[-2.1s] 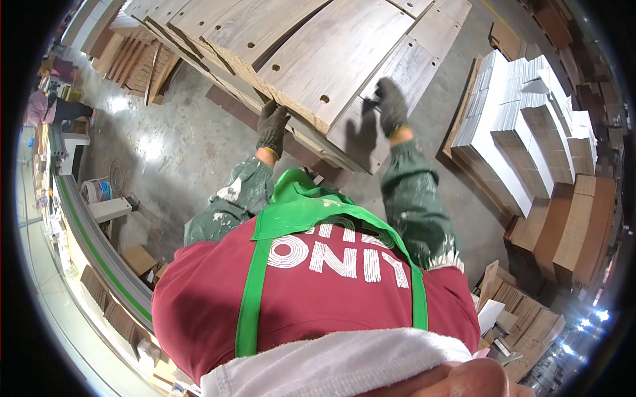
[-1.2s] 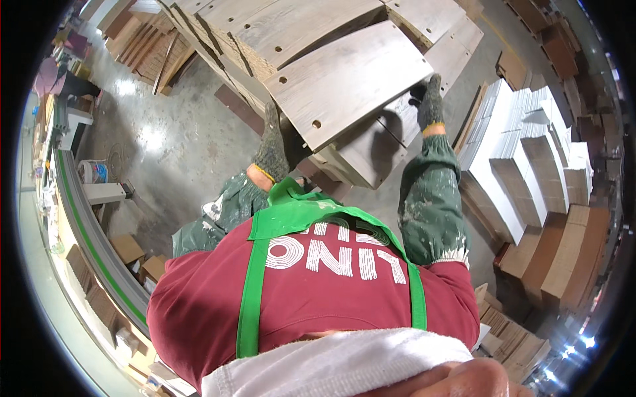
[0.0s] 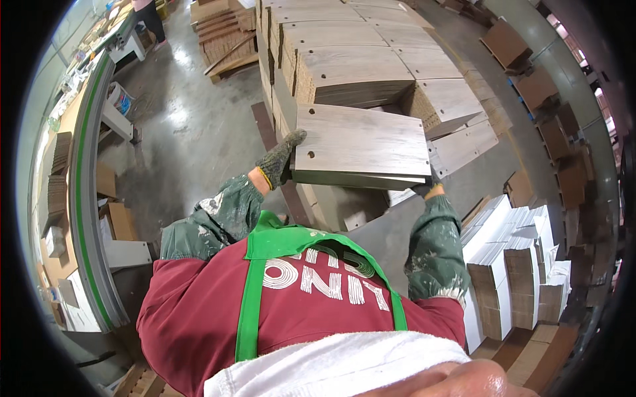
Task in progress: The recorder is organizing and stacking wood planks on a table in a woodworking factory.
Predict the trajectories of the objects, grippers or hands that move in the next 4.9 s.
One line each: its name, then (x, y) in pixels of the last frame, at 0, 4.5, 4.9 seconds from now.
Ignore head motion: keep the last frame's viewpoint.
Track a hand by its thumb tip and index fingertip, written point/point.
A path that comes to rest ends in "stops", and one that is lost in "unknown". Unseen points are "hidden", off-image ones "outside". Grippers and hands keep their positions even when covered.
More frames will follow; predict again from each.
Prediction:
left hand: (304, 132)/(312, 135) (50, 119)/(50, 126) (50, 116)/(48, 121)

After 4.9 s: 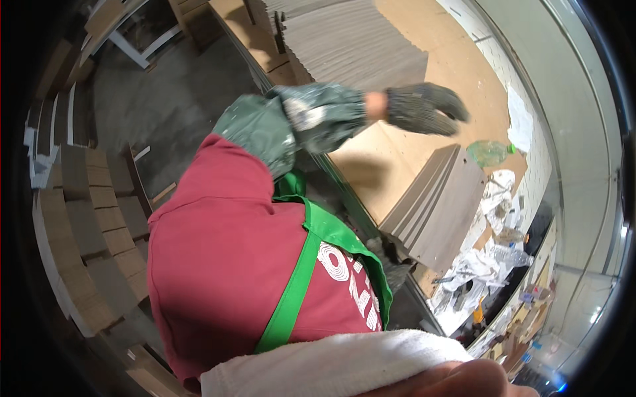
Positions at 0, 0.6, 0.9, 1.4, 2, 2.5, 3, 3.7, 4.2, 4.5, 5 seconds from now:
long row of grey wood planks: (348, 45) (348, 45) (348, 45) (339, 49) (343, 61) (338, 62) (336, 46) (344, 55) (340, 53) (343, 57) (352, 58)
left hand: (454, 130)/(461, 117) (272, 25)/(270, 17) (248, 18)/(236, 17) (244, 13)/(244, 13) (250, 21)/(252, 23) (258, 39)/(252, 36) (273, 45)/(276, 47) (286, 66)/(289, 70) (289, 71)/(295, 72) (293, 71)/(301, 70) (311, 71)/(317, 77)

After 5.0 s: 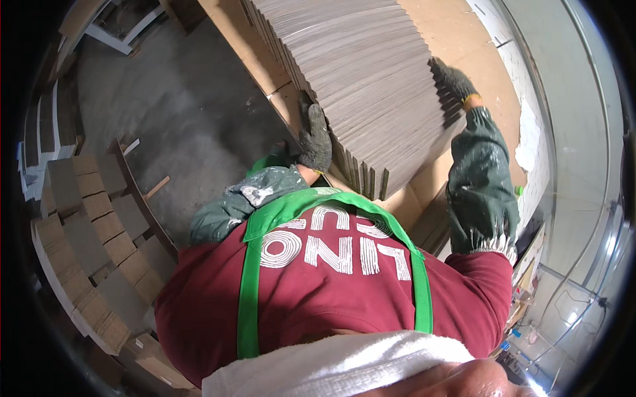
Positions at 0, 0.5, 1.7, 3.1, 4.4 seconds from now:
small stack of grey wood planks: (435, 226) (435, 226) (435, 226) (437, 241) (429, 246)
long row of grey wood planks: (363, 69) (365, 81) (369, 81) (361, 82) (361, 82)
left hand: (308, 104)/(315, 101) (321, 119)/(321, 113) (363, 194)/(350, 188) (400, 245)/(399, 216) (408, 223)/(413, 212)
right hand: (434, 59)/(433, 78) (453, 82)/(449, 91) (472, 101)/(459, 108) (432, 266)/(437, 257) unknown

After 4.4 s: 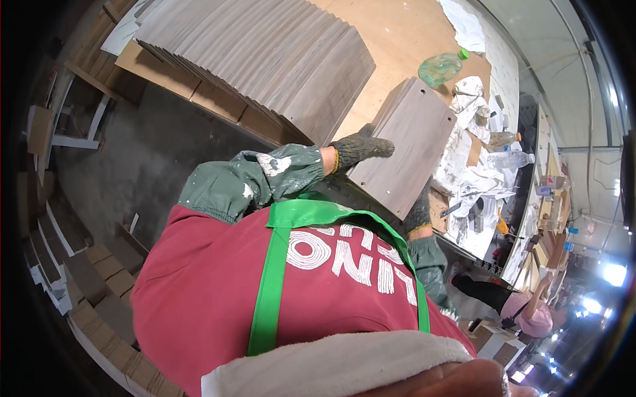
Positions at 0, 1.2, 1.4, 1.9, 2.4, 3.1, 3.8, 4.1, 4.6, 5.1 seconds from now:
small stack of grey wood planks: (405, 147) (424, 135) (417, 136) (374, 121) (376, 125) (368, 113) (366, 131) (367, 135) (366, 136) (360, 137)
left hand: (379, 146)/(383, 137) (393, 141)/(398, 145) (383, 139)/(375, 141) (331, 131)/(332, 122) (340, 170)/(329, 156) (333, 166)/(315, 160) (292, 133)/(277, 125) (283, 129)/(267, 128) (269, 115)/(250, 118) (248, 123)/(243, 113)

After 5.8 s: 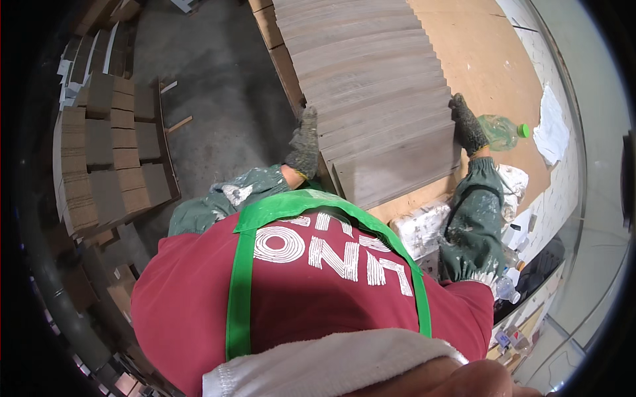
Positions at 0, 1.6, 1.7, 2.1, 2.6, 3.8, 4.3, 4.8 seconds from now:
small stack of grey wood planks: (390, 149) (382, 146) (382, 147) (387, 155) (404, 154) stops
white wrapped block: (421, 228) (421, 228) (421, 228) (421, 228) (423, 230) (447, 225) (436, 232) (436, 232)
putty knife with dark blue handle: (415, 279) (415, 279) (415, 279) (415, 279) (415, 279) (415, 279) (414, 268) (406, 253)
left hand: (307, 110)/(310, 105) (336, 185)/(324, 179) (337, 185)/(324, 179) (335, 179)/(322, 174) (345, 199)/(331, 188) (327, 207)/(327, 199) (354, 277)/(356, 274) (393, 303)/(395, 297)
right hand: (455, 93)/(444, 99) (455, 113)/(457, 109) (455, 114)/(456, 109) (456, 136)/(464, 126) (462, 205)/(480, 209) (420, 221)/(449, 227) (391, 278)/(408, 278) (432, 315)/(443, 319)

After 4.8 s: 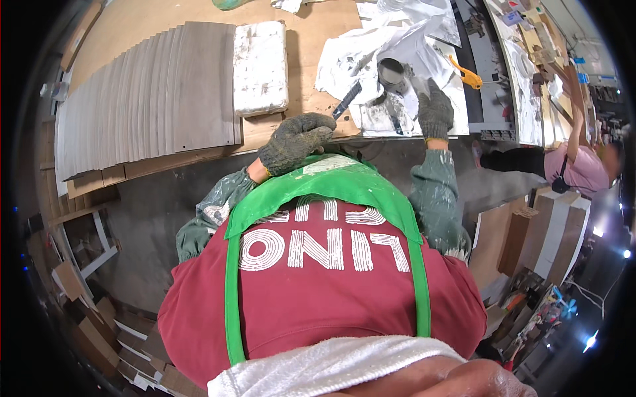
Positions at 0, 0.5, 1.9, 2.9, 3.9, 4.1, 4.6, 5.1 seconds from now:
putty knife with dark blue handle: (346, 101) hidden (404, 77) (396, 72) (405, 72) (399, 81) (401, 80) (409, 73)
flat metal scraper: (421, 87) (380, 114) (351, 104) (360, 91) (371, 80) (371, 82) stops
left hand: (326, 133)/(331, 128) (374, 114)/(374, 96) (347, 92)/(351, 94) (355, 83)/(364, 87) (367, 72)/(373, 79) stops
right hand: (421, 94)/(434, 83) (384, 115)/(370, 107) (421, 86)/(422, 84) (405, 77)/(407, 70) (419, 78)/(417, 76) (410, 84)/(407, 83) (414, 81)/(410, 80) (421, 77)/(418, 75)

